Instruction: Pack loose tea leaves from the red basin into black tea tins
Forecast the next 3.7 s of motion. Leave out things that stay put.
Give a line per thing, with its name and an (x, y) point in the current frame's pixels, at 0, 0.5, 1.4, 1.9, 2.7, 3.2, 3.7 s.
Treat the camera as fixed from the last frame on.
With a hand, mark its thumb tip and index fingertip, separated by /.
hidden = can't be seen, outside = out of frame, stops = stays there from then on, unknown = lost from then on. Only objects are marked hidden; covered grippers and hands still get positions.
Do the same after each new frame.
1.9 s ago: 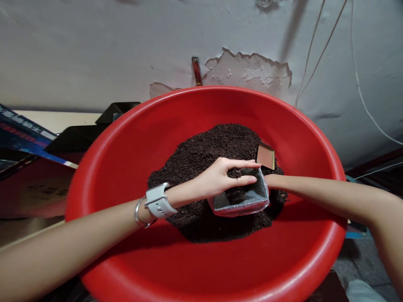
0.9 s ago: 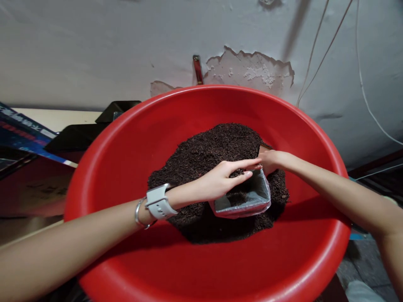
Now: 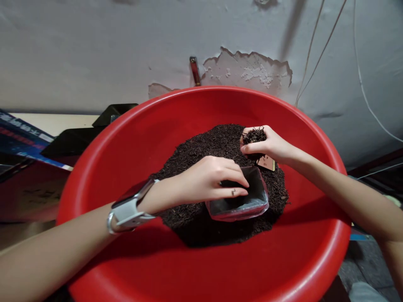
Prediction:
handful of dark tea leaves: (254, 137) (245, 155) (240, 164) (238, 162) hidden hidden hidden
left hand: (246, 194)/(247, 192) (223, 161)/(214, 166) (221, 161)/(212, 167) (217, 156)/(211, 161) (200, 149)/(187, 142) (229, 151)/(212, 142) unknown
right hand: (243, 151)/(247, 149) (231, 169)/(236, 167) (231, 177)/(224, 184) (221, 175)/(225, 178) (217, 173)/(220, 186) (212, 181)/(217, 196) (234, 134)/(234, 149)

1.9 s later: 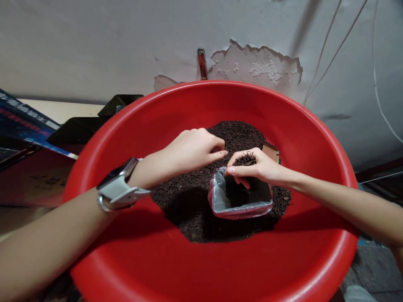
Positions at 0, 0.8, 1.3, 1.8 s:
left hand: (223, 153)/(216, 157) (204, 144)/(191, 137) (233, 149)/(216, 138) unknown
right hand: (228, 172)/(231, 175) (223, 169)/(225, 183) (217, 178)/(222, 193) (242, 130)/(241, 147)

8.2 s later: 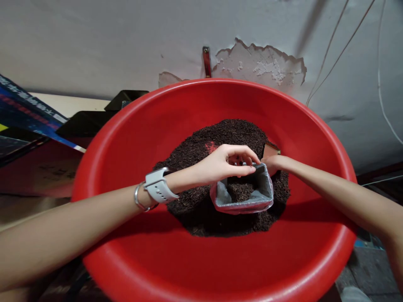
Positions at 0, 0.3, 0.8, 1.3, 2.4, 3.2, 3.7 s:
handful of dark tea leaves: hidden (262, 142) (254, 150) (251, 151) (247, 155) stops
left hand: (256, 171)/(258, 167) (250, 145)/(240, 163) (238, 136)/(229, 152) (240, 141)/(229, 154) (241, 144)/(230, 156) (241, 146)/(232, 157) (240, 147)/(234, 160)

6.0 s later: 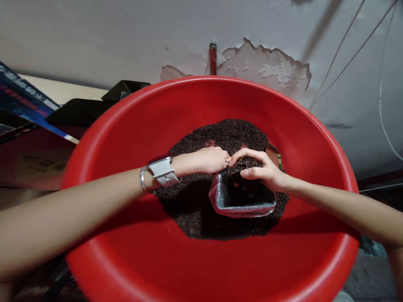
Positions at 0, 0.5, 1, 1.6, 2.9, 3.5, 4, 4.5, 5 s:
handful of dark tea leaves: (247, 165) (246, 165) (248, 165) (254, 169) hidden hidden hidden hidden hidden
handful of dark tea leaves: hidden hidden hidden hidden hidden (247, 157) (264, 126) (251, 159) (250, 163)
right hand: (241, 174)/(233, 166) (242, 173)/(235, 170) (242, 172)/(240, 175) (242, 158)/(251, 181) (241, 171)/(239, 156) (245, 165)/(244, 151) (253, 137)/(252, 126) (240, 174)/(237, 158) (240, 177)/(237, 165)

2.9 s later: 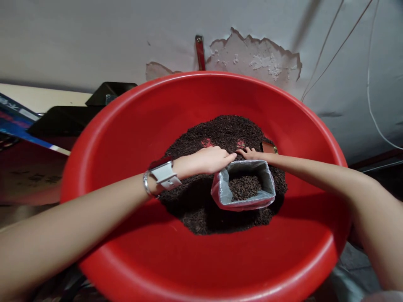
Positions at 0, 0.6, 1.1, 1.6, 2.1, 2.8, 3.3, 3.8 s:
handful of dark tea leaves: hidden (244, 152) (259, 122) (249, 155) (248, 159) stops
right hand: (239, 166)/(236, 152) (243, 160)/(241, 147) (249, 133)/(247, 122) (240, 170)/(235, 155) (240, 174)/(236, 161) (239, 173)/(236, 164) (238, 173)/(237, 167) (236, 174)/(235, 164)

